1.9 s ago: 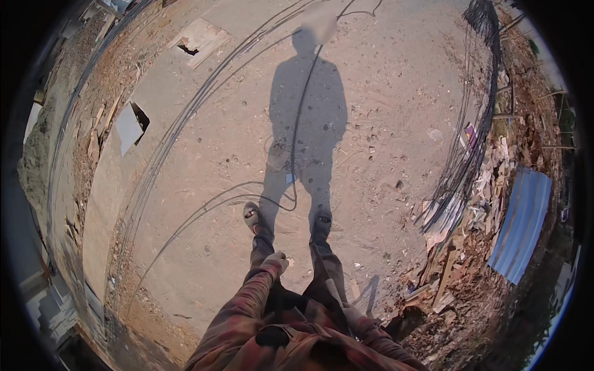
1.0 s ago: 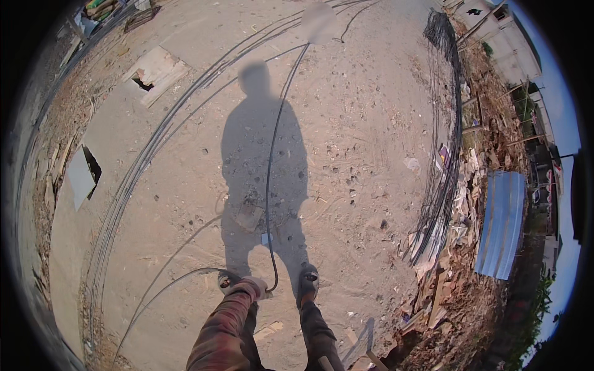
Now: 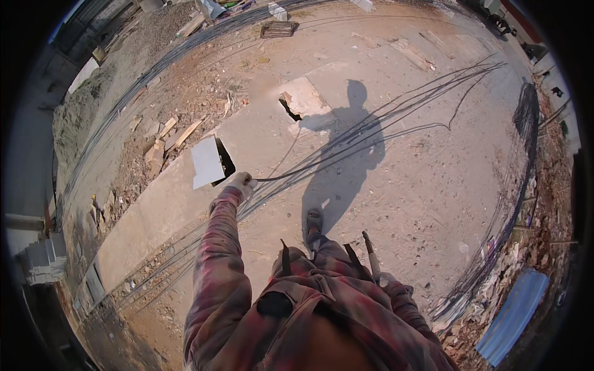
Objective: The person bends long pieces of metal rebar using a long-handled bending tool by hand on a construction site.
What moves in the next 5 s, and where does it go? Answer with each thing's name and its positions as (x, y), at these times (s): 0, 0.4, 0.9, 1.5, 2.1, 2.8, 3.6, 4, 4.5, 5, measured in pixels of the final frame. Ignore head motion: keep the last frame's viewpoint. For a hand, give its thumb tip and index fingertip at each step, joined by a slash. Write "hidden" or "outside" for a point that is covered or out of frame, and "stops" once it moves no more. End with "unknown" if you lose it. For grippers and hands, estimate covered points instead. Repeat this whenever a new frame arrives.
long bent steel rebar: (254, 180) (226, 158) (266, 184) (282, 181) (270, 198) (287, 191) (290, 189) (293, 174) (285, 156) (284, 149)
long-handled rebar bending tool: (374, 264) (376, 246) (356, 226) (370, 214) (423, 158) (371, 135) (354, 125) (307, 141) (266, 144) (278, 142)
left hand: (255, 183)/(250, 181) (221, 161)/(216, 162) (265, 188)/(258, 188) (276, 187)/(267, 188) (276, 196)/(278, 198) (295, 189)/(293, 187) (299, 185)/(299, 185) (306, 176)/(305, 177) (301, 162)/(301, 162) (303, 157)/(303, 156)
right hand: (370, 282)/(370, 281) (368, 250)/(368, 255) (352, 241)/(354, 246) (366, 233)/(368, 238) (436, 168)/(438, 169) (388, 138)/(385, 138) (373, 117)/(363, 122) (306, 141)/(305, 148) (260, 146)/(267, 146) (272, 140)/(281, 143)

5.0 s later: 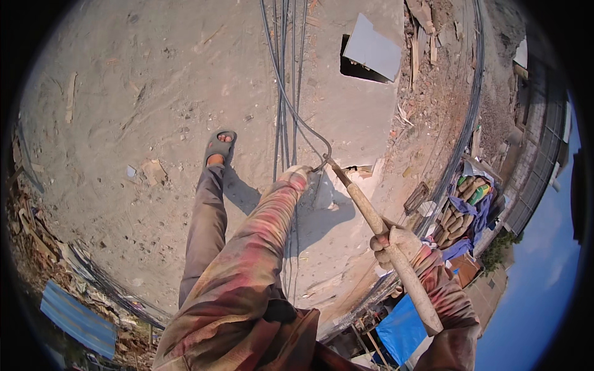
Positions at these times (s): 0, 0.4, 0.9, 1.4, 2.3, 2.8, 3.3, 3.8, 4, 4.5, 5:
long bent steel rebar: (329, 151) (328, 148) (330, 146) (306, 146) (333, 148) (313, 140) (306, 142) (307, 140) (305, 135) (299, 128) (289, 135)
long-handled rebar bending tool: (379, 228) (379, 235) (379, 226) (343, 236) (365, 228) (319, 210) (308, 212) (311, 207) (308, 202) (294, 194) (306, 208)
left hand: (308, 174)/(308, 171) (309, 173)/(309, 171) (378, 216)/(377, 218) (348, 238)/(346, 240) (373, 216)/(370, 219) (328, 221)/(323, 212) (315, 225)/(308, 210) (315, 234)/(303, 225) (309, 233)/(300, 225) (292, 227)/(285, 218) (274, 145)/(272, 134)
right hand: (390, 231)/(371, 221) (411, 312)/(405, 279) (413, 294)/(409, 268) (367, 308)/(361, 290) (380, 293)/(377, 263) (319, 279)/(323, 260) (299, 277)/(304, 263) (302, 260)/(313, 243) (297, 259)/(307, 244) (279, 257)/(288, 247) (315, 277)/(318, 256)

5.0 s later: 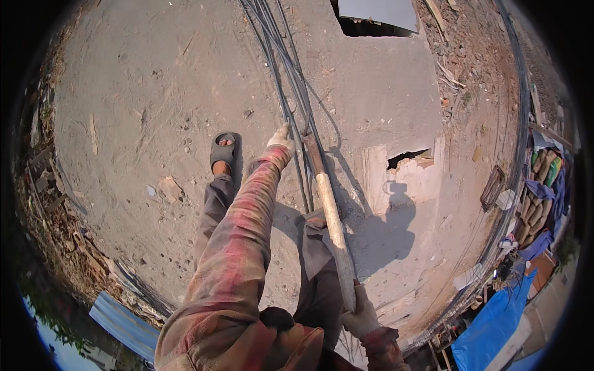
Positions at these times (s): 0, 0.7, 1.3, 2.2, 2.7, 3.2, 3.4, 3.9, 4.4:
long bent steel rebar: (307, 125) (309, 127) (310, 124) (300, 106) (294, 109) (293, 113) (278, 106) (282, 109) (288, 118)
long-handled rebar bending tool: (330, 213) (325, 212) (320, 219) (365, 203) (381, 172) (379, 172) (367, 156) (359, 163) (365, 149)
left hand: (290, 140)/(287, 127) (304, 144)/(304, 135) (325, 169)/(323, 169) (348, 134)/(353, 141) (352, 134)/(350, 137) (352, 165)/(353, 158) (378, 144)/(379, 148) (406, 192)/(406, 196) (421, 166)/(419, 168)
right hand: (342, 312)/(351, 282) (332, 323)/(340, 288) (314, 317)/(325, 289) (399, 331)/(399, 272) (483, 203)/(427, 189) (450, 171)/(397, 192) (436, 178)/(406, 176) (401, 244)/(393, 212) (407, 172)/(412, 196)

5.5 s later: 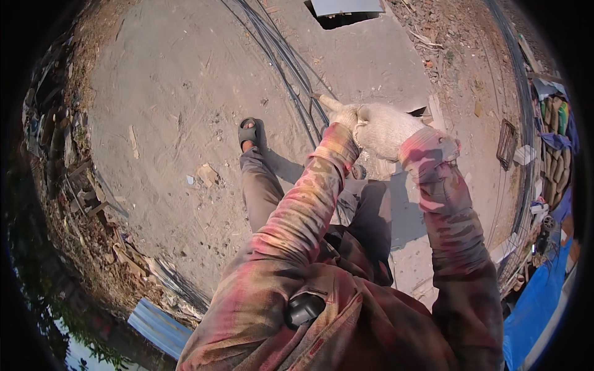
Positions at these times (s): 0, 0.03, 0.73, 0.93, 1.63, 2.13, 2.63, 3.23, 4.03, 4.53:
long bent steel rebar: (312, 96) (311, 98) (285, 90) (284, 87) (288, 85) (265, 106) (285, 100) (312, 109) (339, 97) (335, 104)
long-handled rebar bending tool: (336, 107) (338, 111) (334, 105) (326, 112) (297, 129) (301, 146) (347, 133) (378, 90) (377, 58) (375, 67)
left hand: (362, 108)/(370, 112) (365, 115)/(368, 116) (357, 128)/(366, 130) (369, 149)/(370, 147) (285, 148)/(296, 152) (328, 171)/(320, 170) (279, 157)/(271, 153) (316, 116)/(312, 117) (344, 104)/(338, 106) (339, 111)/(333, 111)
right hand: (357, 129)/(356, 121) (361, 137)/(360, 126) (345, 129)/(356, 134) (346, 142)/(355, 148) (300, 166)/(303, 168) (334, 190)/(333, 179) (385, 157)/(375, 146) (448, 96)/(431, 100) (428, 33)/(424, 51) (439, 51)/(425, 66)

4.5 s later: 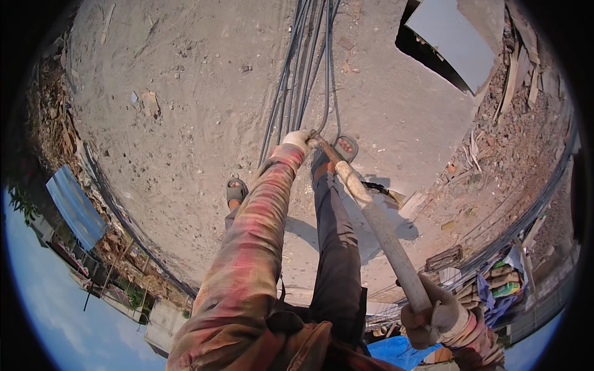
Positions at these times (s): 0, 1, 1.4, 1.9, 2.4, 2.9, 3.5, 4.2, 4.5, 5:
long bent steel rebar: (320, 130) (310, 134) (275, 166) (246, 209) (263, 181) (259, 152) (242, 172) (232, 196) (237, 178) (258, 181)
long-handled rebar bending tool: (371, 211) (319, 221) (277, 246) (246, 245) (246, 221) (254, 229) (255, 251) (179, 227) (171, 183) (237, 234)
left hand: (316, 142)/(312, 134) (305, 215)/(307, 206) (263, 297)/(266, 276) (219, 282)/(232, 258) (214, 248)/(223, 238) (222, 264)/(241, 266) (241, 275)/(256, 275) (134, 231)/(152, 236) (111, 183)/(123, 176) (206, 260)/(208, 252)
right hand: (421, 320)/(405, 286) (305, 307)/(315, 284) (276, 275)/(273, 267) (248, 243)/(240, 238) (225, 226)/(229, 220) (241, 251)/(252, 242) (249, 279)/(249, 272) (152, 228)/(156, 220) (128, 170)/(134, 167) (226, 239)/(213, 237)

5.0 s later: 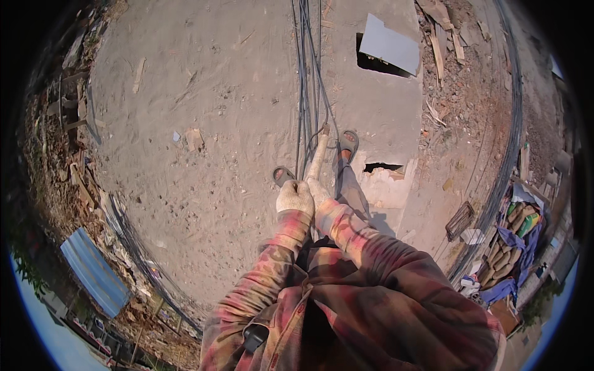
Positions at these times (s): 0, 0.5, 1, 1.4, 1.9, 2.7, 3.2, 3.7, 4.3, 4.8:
long bent steel rebar: (326, 122) (322, 126) (332, 121) (332, 121) (325, 123) (306, 127) (309, 125) (315, 113) (315, 117) (326, 119)
long-handled rebar bending tool: (316, 162) (296, 150) (320, 151) (323, 160) (324, 176) (326, 183) (335, 176) (342, 164) (361, 171) (364, 159)
left hand: (301, 182)/(297, 185) (274, 157)/(274, 160) (301, 166)/(297, 170) (310, 179)/(307, 188) (311, 207)/(320, 212) (297, 203)/(299, 204) (305, 189)/(304, 188) (293, 134)/(290, 133) (325, 125)/(315, 126) (331, 125)/(320, 126)
right hand: (307, 175)/(295, 181) (279, 155)/(268, 163) (308, 161)/(299, 165) (310, 176)/(298, 182) (315, 207)/(316, 210) (331, 225)/(330, 220) (345, 214)/(344, 213) (364, 210)/(357, 203) (394, 223)/(388, 216) (405, 203)/(391, 197)

